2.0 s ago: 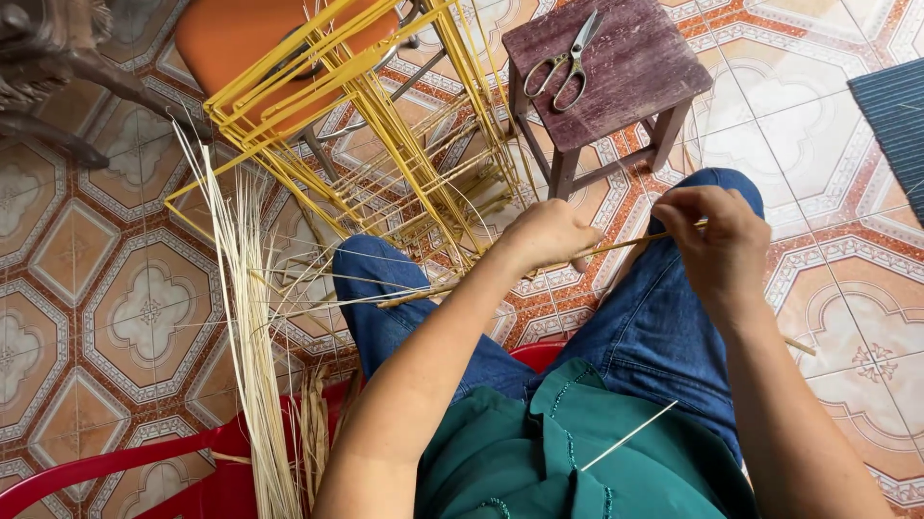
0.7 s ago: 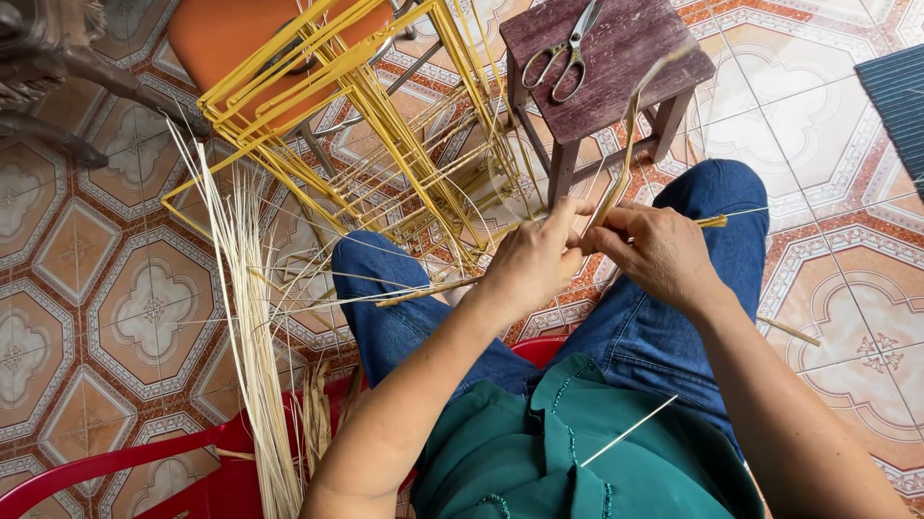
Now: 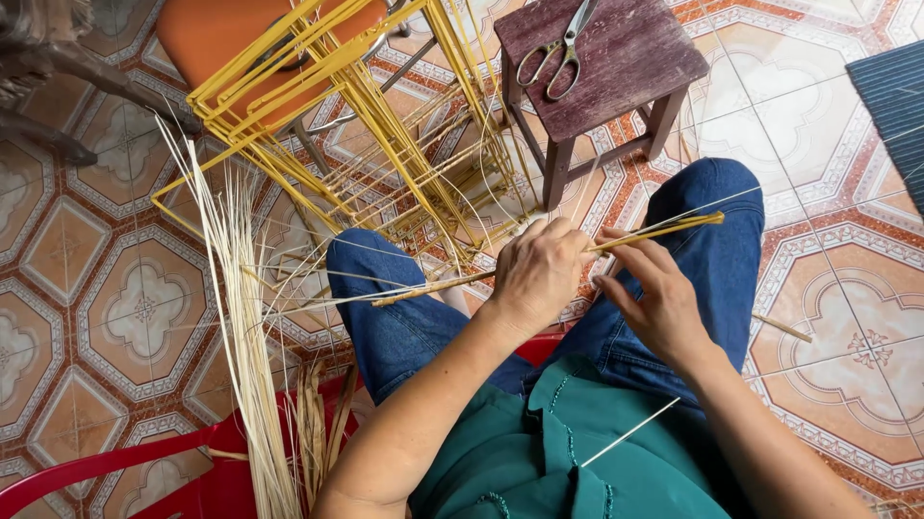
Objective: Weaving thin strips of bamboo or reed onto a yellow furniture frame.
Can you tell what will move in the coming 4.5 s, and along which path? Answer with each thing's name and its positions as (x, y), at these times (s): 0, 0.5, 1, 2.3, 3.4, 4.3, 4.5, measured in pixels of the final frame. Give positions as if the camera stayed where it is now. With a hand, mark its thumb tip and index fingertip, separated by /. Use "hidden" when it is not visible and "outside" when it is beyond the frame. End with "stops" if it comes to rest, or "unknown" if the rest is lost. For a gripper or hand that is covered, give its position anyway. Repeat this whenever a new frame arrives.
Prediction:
flat tan wrapping strip: (606, 267) (644, 262) (632, 186) (613, 258) (679, 189) (665, 248) (674, 227)
left hand: (592, 255)/(580, 251) (581, 255)/(597, 236) (595, 249)/(594, 239) (601, 222)/(591, 224) (613, 234)/(589, 221) (599, 229)/(609, 208) (621, 243)/(612, 240)
right hand: (606, 274)/(615, 244) (672, 265)/(656, 287) (782, 176)/(726, 175) (623, 264)/(614, 260) (735, 157)/(687, 151) (682, 235)/(667, 255) (699, 193)/(674, 207)

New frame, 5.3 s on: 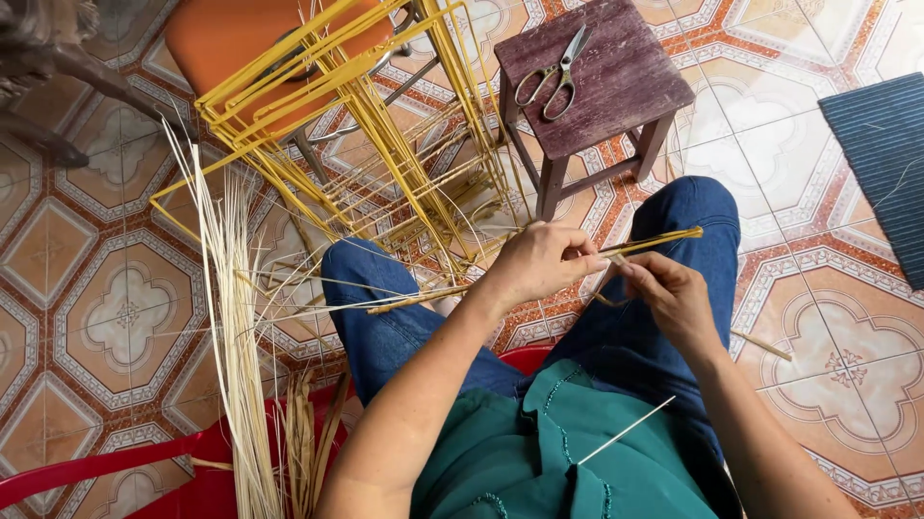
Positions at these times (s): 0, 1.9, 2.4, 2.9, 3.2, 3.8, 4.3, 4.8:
yellow rectangular wire frame, partly woven: (537, 270) (491, 317) stops
flat tan wrapping strip: (614, 265) (608, 305) stops
long thin white reed strip: hidden (359, 404) (301, 314) (387, 318) (369, 309) (451, 319) (471, 305) (524, 257)
left hand: (604, 259)/(590, 257) (515, 357)/(529, 351) (293, 324)/(297, 328) (403, 320)/(419, 310) (460, 338)/(471, 325) (501, 367)/(498, 329) (517, 380)/(481, 302) (496, 379)/(495, 347)

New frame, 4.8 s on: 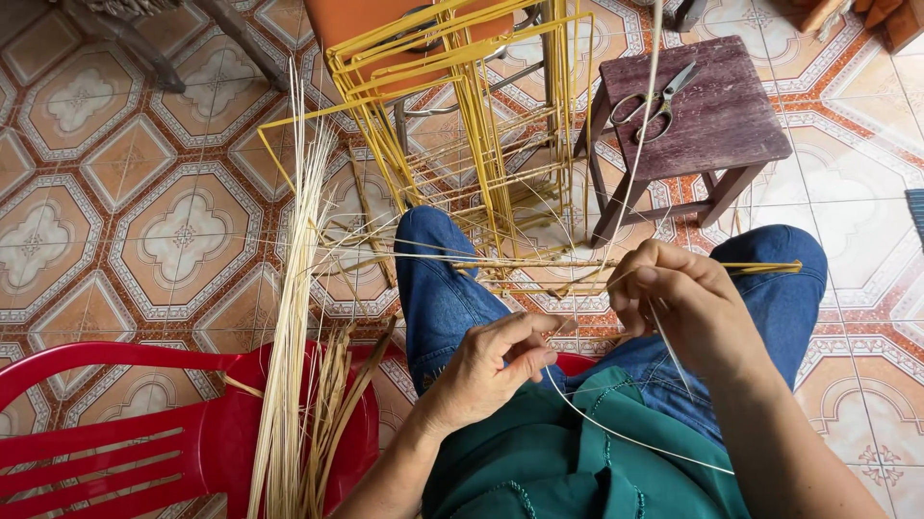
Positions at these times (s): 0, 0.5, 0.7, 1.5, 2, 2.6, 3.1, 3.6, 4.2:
long thin white reed strip: (614, 245) (541, 247) (531, 348) (467, 250) (504, 250) (559, 249) (559, 253) (554, 251) (587, 261)
left hand: (554, 355)/(560, 324) (556, 303)/(550, 298) (537, 322)/(529, 314) (490, 252)/(505, 238) (496, 255)/(524, 226) (553, 281)/(540, 210) (548, 267)/(550, 265) (545, 271)/(538, 271) (577, 310)/(570, 311)
right hand: (646, 270)/(637, 293) (636, 269)/(626, 299) (780, 171)/(760, 190) (621, 294)/(625, 318) (600, 274)/(588, 250) (558, 266)/(567, 257) (568, 263)/(567, 266) (557, 276)/(551, 264) (598, 211)/(592, 208)

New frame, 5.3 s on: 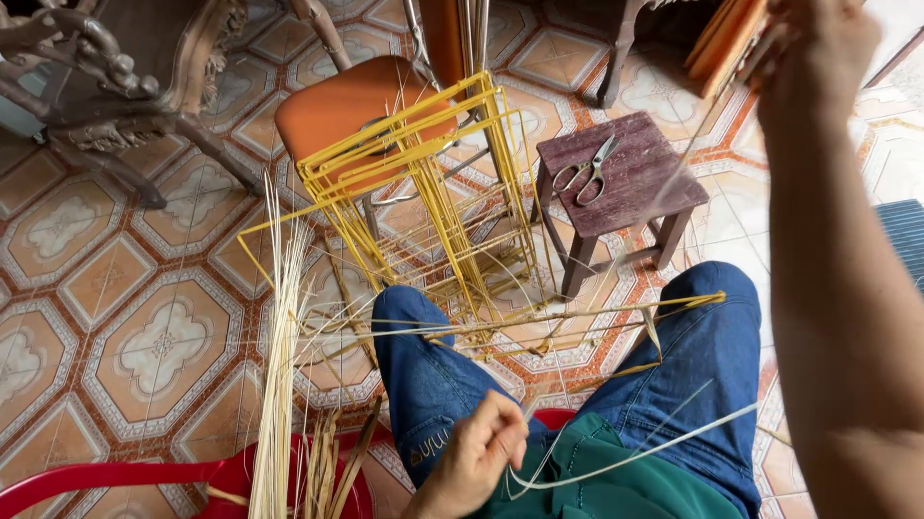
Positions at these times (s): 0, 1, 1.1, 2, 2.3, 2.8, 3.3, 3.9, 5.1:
long thin white reed strip: (577, 476) (400, 391) (298, 360) (382, 397) (348, 433) (450, 401) (465, 362) (440, 339) (372, 303)
left hand: (519, 421)/(515, 426) (374, 361)/(374, 352) (337, 382)/(337, 375) (250, 373)/(273, 351) (203, 401)/(238, 371) (419, 278)/(449, 262) (412, 244)/(443, 216) (375, 211)/(417, 202) (193, 232)/(227, 211)
right hand: outside/(795, 9) (544, 313)/(507, 338) (526, 352)/(512, 367) (539, 391)/(525, 380) (676, 323)/(670, 301) (562, 374)/(523, 365) (563, 378)/(521, 376) (572, 376)/(553, 369) (589, 341)/(584, 347)

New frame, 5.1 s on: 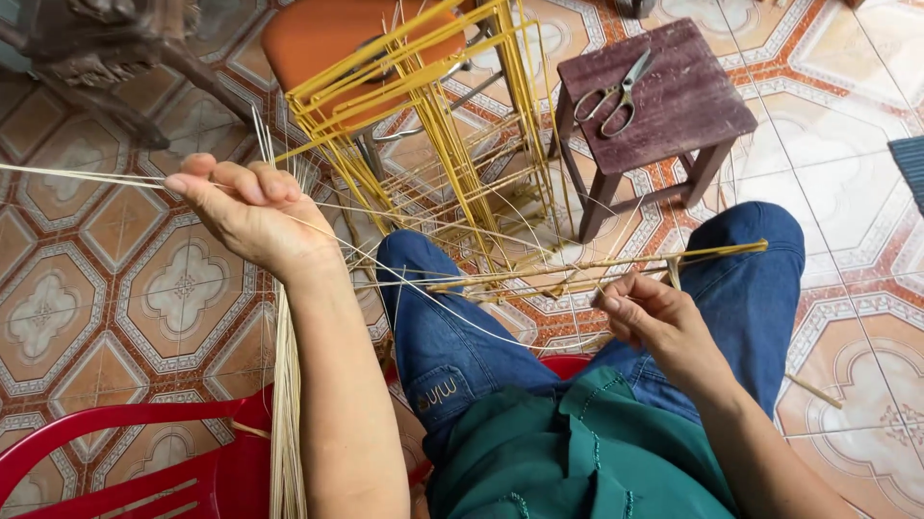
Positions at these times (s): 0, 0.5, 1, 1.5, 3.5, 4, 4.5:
long thin white reed strip: (375, 262) (399, 283) (495, 313) (499, 309) (390, 321) (360, 304) (271, 251)
left hand: (170, 186)/(208, 161) (222, 167)/(264, 140) (599, 323)/(606, 268) (612, 294)/(615, 279) (87, 338)/(89, 337) unknown
right hand: (614, 300)/(608, 306) (626, 306)/(621, 302) (635, 271)/(636, 268) (630, 273)/(636, 268) unknown

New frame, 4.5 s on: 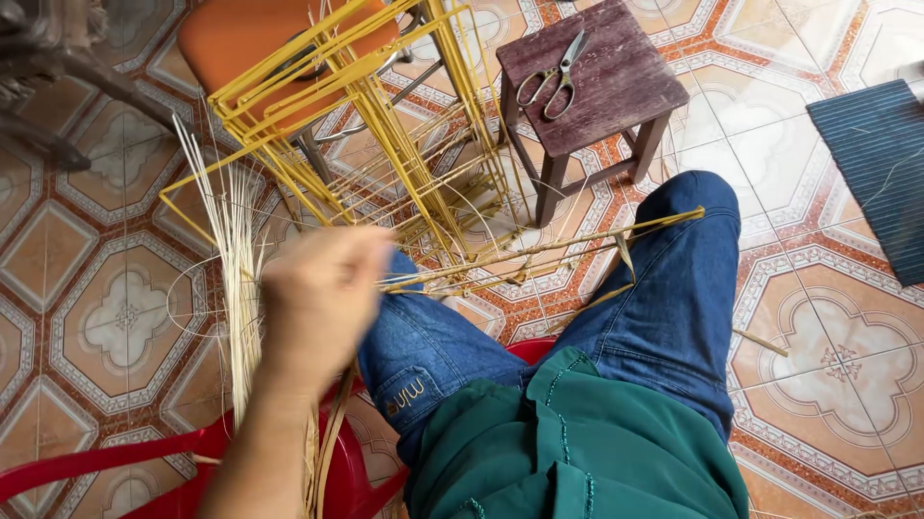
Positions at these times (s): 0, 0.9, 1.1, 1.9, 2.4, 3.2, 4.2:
yellow rectangular wire frame, partly woven: (541, 251) (539, 266) stops
flat tan wrapping strip: (628, 265) (628, 265) (628, 265) (696, 208) (639, 236) (629, 188) (632, 246)
long thin white reed strip: (202, 274) (425, 281) (422, 282) stops
left hand: (370, 243)/(372, 235) (604, 237)/(600, 231) (616, 248)/(606, 239) (624, 248)/(618, 244) (621, 241)/(610, 245) (627, 232)/(611, 223) (638, 234)/(617, 239)
right hand: (807, 175)/(785, 162) (633, 235)/(629, 222) (640, 244)/(634, 230) (728, 185)/(682, 199) (644, 279)/(638, 257) (663, 261)/(645, 257) (636, 266)/(635, 232)

